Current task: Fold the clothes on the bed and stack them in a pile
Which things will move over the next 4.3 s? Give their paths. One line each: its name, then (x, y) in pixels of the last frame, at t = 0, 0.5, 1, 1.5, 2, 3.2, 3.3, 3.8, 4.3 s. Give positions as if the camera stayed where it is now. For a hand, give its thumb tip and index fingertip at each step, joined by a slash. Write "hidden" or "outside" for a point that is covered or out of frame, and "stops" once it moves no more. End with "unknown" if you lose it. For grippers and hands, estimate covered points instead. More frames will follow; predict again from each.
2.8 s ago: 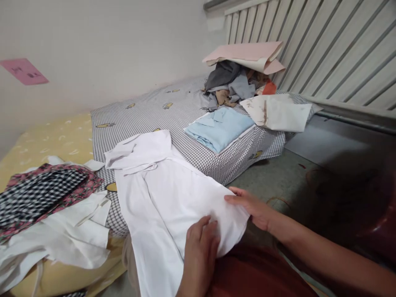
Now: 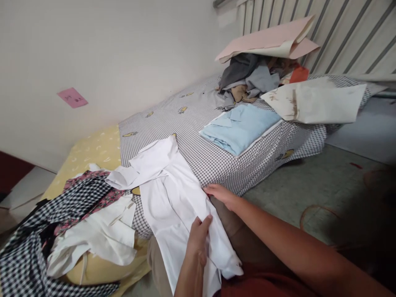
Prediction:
white long-sleeved shirt: (174, 202) (175, 207) (176, 206) (174, 210) (174, 205) (185, 219) (183, 219) (179, 215) (179, 211)
left hand: (212, 212)/(211, 214) (203, 223)/(205, 223) (218, 239)/(223, 240) (165, 265)/(171, 280) (204, 270)/outside outside (163, 296)/outside (211, 215)/(204, 210) (212, 239)/(209, 232)
right hand: (201, 187)/(207, 194) (204, 189)/(204, 190) (199, 205)/(199, 200) (205, 239)/(207, 246) (202, 233)/(196, 234) (241, 241)/(243, 240) (242, 233)/(244, 238) (238, 252)/(253, 264) (220, 195)/(220, 196)

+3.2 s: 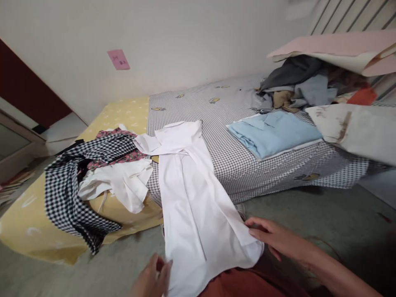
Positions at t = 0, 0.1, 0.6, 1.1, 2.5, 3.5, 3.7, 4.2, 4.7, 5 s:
white long-sleeved shirt: (193, 194) (192, 193) (189, 188) (188, 186) (193, 187) (191, 188) (195, 190) (190, 190) (189, 179) (187, 167)
left hand: (164, 257)/(161, 265) (163, 242)/(162, 245) (221, 198)/(212, 193) (215, 217)/(211, 213) (237, 238)/(235, 237) (196, 241)/(192, 251) (154, 248)/(149, 249) (175, 263)/(190, 251) (182, 237)/(183, 234) (179, 188)/(178, 184)
right hand: (244, 227)/(243, 229) (248, 221)/(245, 227) (242, 232)/(252, 247) (232, 185)/(231, 186) (261, 237)/(261, 240) (241, 263)/(231, 265) (257, 254)/(249, 259) (233, 244)/(221, 253) (223, 207)/(223, 214) (208, 177)/(205, 175)

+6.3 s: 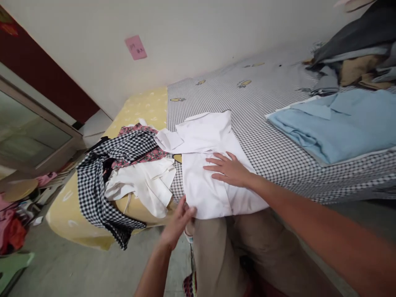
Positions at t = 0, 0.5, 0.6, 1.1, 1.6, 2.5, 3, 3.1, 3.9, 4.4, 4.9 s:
white long-sleeved shirt: (209, 167) (212, 167) (212, 167) (215, 164) (214, 163) stops
left hand: (193, 196)/(192, 189) (185, 205)/(179, 200) (185, 199)/(182, 190) (205, 170)/(201, 159) (212, 170)/(207, 159) (200, 168)/(197, 157) (210, 173)/(208, 167) (211, 173)/(209, 166) (214, 173)/(210, 163) (209, 172)/(208, 162) (215, 174)/(208, 162)
right hand: (214, 175)/(205, 168) (213, 172)/(204, 166) (212, 171)/(204, 166) (217, 159)/(210, 157) (222, 163)/(225, 165) (224, 163)/(220, 161) (220, 165)/(212, 160) (220, 166)/(212, 162) (223, 155)/(224, 158) (219, 165)/(218, 163) (221, 158)/(218, 152)

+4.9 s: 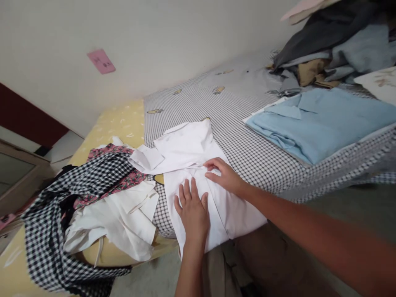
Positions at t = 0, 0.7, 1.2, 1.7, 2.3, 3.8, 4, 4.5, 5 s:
white long-sleeved shirt: (199, 179) (193, 179) (194, 178) (192, 178) (196, 173) (197, 177) (197, 177) (196, 173) (201, 170)
left hand: (203, 194)/(193, 180) (134, 162)/(142, 152) (121, 148)/(127, 151) (128, 150)/(125, 155) (158, 126)/(157, 122) (175, 166)/(173, 169) (172, 172)/(173, 175) (178, 156)/(182, 144) (187, 157)/(184, 148)
right hand: (207, 176)/(202, 169) (196, 151)/(189, 145) (192, 159)/(189, 151) (192, 158)/(189, 150) (191, 157)/(190, 149) (193, 157)/(195, 145) (192, 157)/(194, 146) (191, 156)/(192, 148) (204, 140)/(202, 145)

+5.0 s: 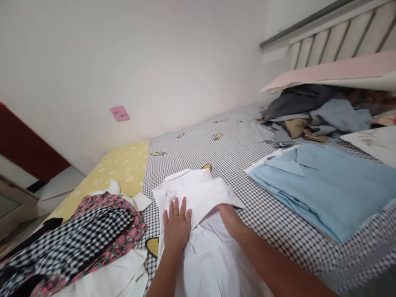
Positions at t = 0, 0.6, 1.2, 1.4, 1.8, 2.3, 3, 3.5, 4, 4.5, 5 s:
white long-sleeved shirt: (203, 231) (193, 233) (197, 232) (197, 232) (196, 235) (193, 233) (204, 275) (204, 275) (204, 263) (206, 262) (207, 280)
left hand: (187, 210)/(184, 197) (187, 215)/(188, 200) (186, 217)/(187, 201) (185, 216)/(188, 201) (184, 217)/(185, 202) (162, 214)/(166, 205) outside outside outside outside outside
right hand: (206, 195)/(204, 197) (185, 201)/(183, 187) (194, 212)/(192, 200) (203, 209)/(200, 199) (182, 218)/(179, 204) (186, 216)/(184, 202) (269, 260)/(255, 236) (299, 285)/(268, 273) (264, 278)/(237, 277) (255, 277)/(232, 269) (256, 292)/(245, 283)

